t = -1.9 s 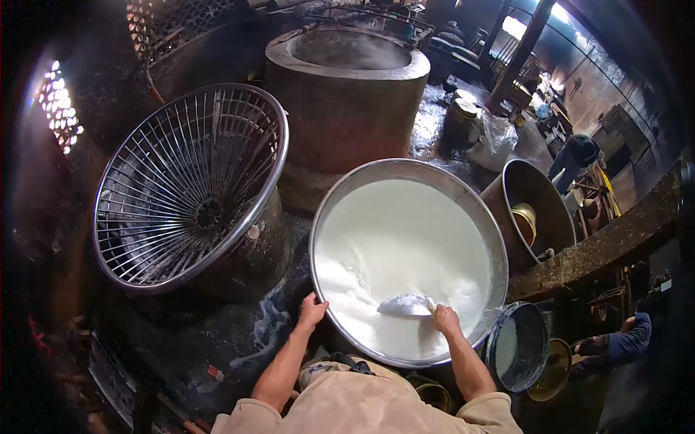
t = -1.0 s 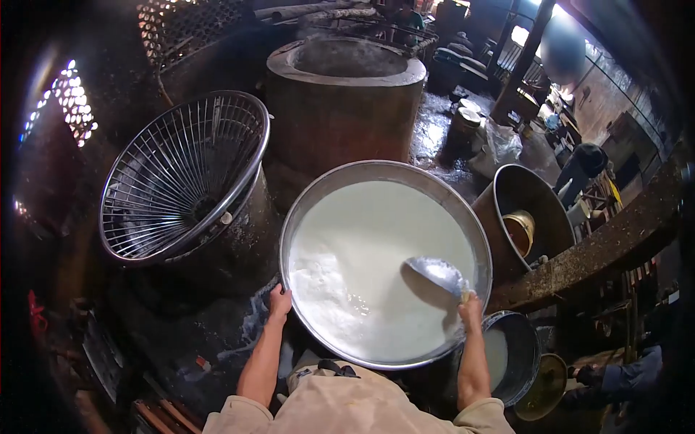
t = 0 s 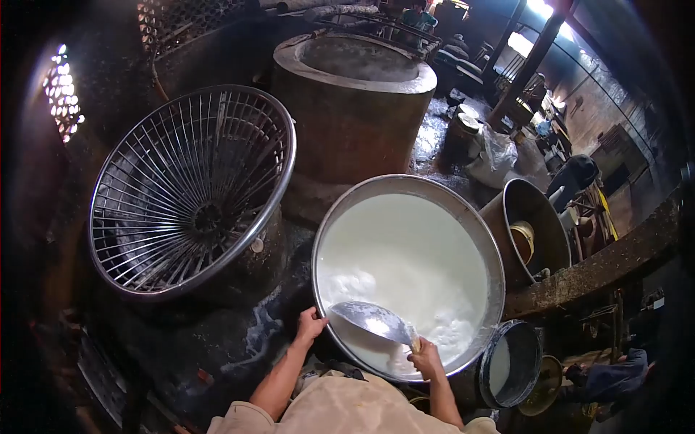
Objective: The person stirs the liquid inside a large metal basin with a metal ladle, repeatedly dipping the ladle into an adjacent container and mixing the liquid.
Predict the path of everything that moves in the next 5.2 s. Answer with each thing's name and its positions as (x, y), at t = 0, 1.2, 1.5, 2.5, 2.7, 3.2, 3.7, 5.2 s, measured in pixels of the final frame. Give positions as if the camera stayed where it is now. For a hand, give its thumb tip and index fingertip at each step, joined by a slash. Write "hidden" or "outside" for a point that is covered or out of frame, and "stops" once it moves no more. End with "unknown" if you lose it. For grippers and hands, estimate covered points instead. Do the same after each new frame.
large shallow metal ladle: (376, 322) (421, 335) (447, 342) (412, 316) (393, 324) (377, 295) (376, 286) (442, 301)
right hand: (410, 356)/(412, 346) (449, 349)/(451, 343) (484, 356)/(485, 348) (437, 340)/(439, 335) (418, 352)/(422, 347) (423, 326)/(427, 314) (412, 298)/(412, 294) (465, 325)/(465, 321)

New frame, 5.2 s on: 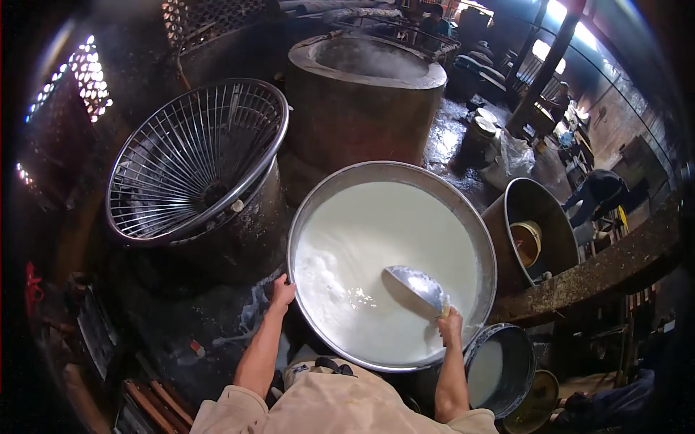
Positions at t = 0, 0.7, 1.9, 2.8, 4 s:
large shallow metal ladle: (419, 288) (346, 298) (371, 299) (451, 279) (337, 282)
right hand: (442, 316)/(443, 313) (369, 336)/(376, 331) (400, 318)/(405, 314) (470, 314)/(477, 307) (375, 320)/(379, 310)

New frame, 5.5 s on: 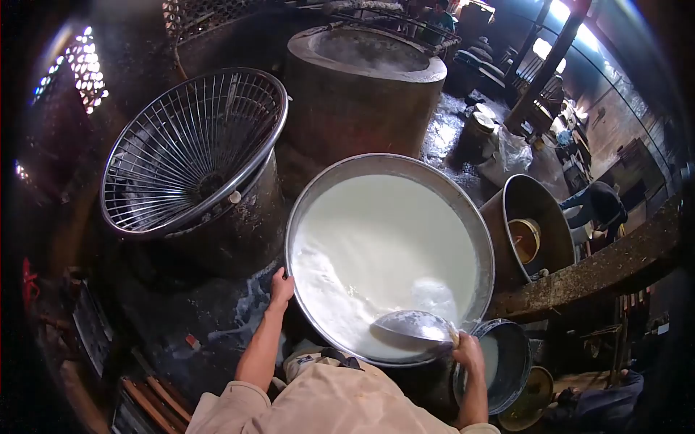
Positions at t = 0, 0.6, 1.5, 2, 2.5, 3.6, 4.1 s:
large shallow metal ladle: (416, 327) (436, 278) (341, 294) (338, 227) (354, 285) (449, 381) (294, 325)
left hand: (291, 277)/(289, 269) (290, 277)/(287, 266) (294, 280)/(295, 271) (296, 282)/(292, 267) (296, 280)/(295, 272) (251, 412)/(254, 415) (227, 382)/(224, 373)
right hand: (454, 346)/(457, 338) (457, 310)/(461, 304) (368, 337)/(373, 328) (370, 251)/(373, 248) (387, 310)/(390, 306) (508, 394)/(508, 373) (340, 327)/(323, 314)

